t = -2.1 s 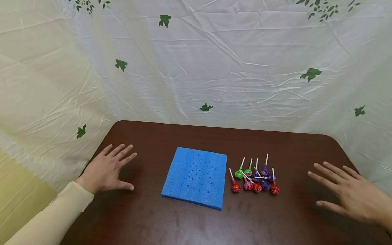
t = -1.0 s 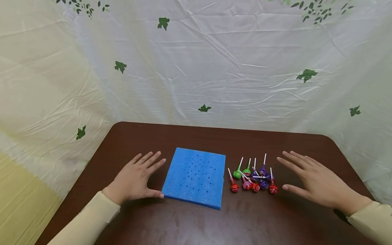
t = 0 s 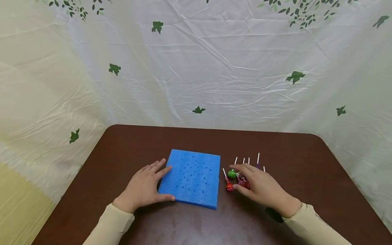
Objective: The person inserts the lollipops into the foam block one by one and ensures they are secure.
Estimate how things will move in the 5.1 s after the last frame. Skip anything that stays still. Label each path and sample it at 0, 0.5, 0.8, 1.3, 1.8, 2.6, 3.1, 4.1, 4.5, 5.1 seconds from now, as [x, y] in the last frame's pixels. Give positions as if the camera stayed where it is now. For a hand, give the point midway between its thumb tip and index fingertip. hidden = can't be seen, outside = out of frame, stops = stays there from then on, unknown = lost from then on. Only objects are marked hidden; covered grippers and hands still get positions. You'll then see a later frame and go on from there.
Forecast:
red lollipop: [228, 185] [228, 185] [228, 185] [228, 185] [228, 184] [230, 180] [224, 171] [201, 155] [196, 149] [191, 149]
right hand: [238, 176] [232, 182] [232, 185] [233, 187] [234, 187] [236, 180] [229, 172] [207, 154] [201, 147] [197, 147]

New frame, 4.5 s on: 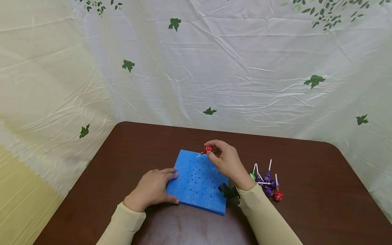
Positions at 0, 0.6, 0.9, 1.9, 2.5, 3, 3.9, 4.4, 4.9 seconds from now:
red lollipop: [206, 150] [202, 151] [201, 151] [199, 154] stops
right hand: [212, 149] [208, 148] [207, 149] [205, 151] [204, 151] [207, 148] [231, 158] [269, 178] [285, 190]

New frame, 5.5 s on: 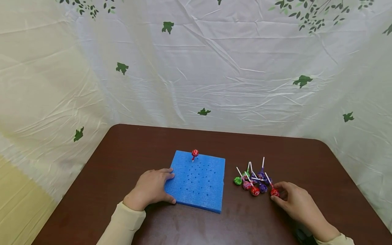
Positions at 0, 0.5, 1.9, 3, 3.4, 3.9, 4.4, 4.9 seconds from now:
red lollipop: [274, 191] [274, 183] [219, 157] [192, 158] [189, 160] [187, 162] stops
right hand: [276, 191] [276, 184] [223, 158] [198, 157] [195, 157] [193, 160] stops

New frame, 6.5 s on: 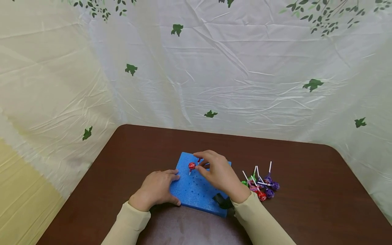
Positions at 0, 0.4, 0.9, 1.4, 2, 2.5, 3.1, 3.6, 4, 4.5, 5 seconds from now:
purple lollipop: [274, 186] [274, 186] [274, 186] [274, 186] [274, 186] [274, 185] [275, 185] [275, 176] [266, 161] [243, 154] [223, 155]
right hand: [201, 161] [206, 161] [234, 165] [269, 172] [280, 182] [278, 184] [278, 184] [279, 174] [270, 160] [248, 153] [228, 154]

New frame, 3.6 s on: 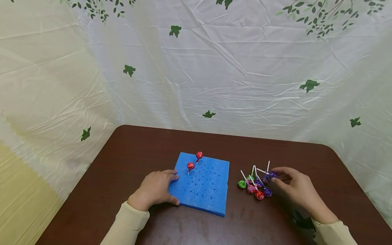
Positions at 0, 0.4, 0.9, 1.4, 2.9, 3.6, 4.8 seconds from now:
purple lollipop: [272, 176] [264, 160] [240, 153] [221, 155] [209, 162] [206, 163] [204, 164]
right hand: [276, 173] [267, 160] [246, 153] [226, 154] [214, 159] [211, 161] [209, 163]

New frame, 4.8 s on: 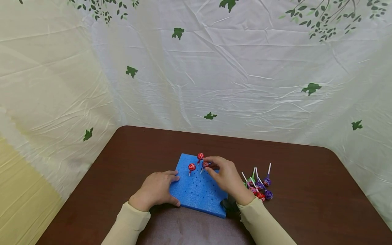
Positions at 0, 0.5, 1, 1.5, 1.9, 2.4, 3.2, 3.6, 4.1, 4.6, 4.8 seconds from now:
right hand: [211, 163] [209, 164] [210, 164] [211, 164] [215, 161] [225, 158] [265, 166] [271, 179] [270, 186] [270, 191] [272, 189]

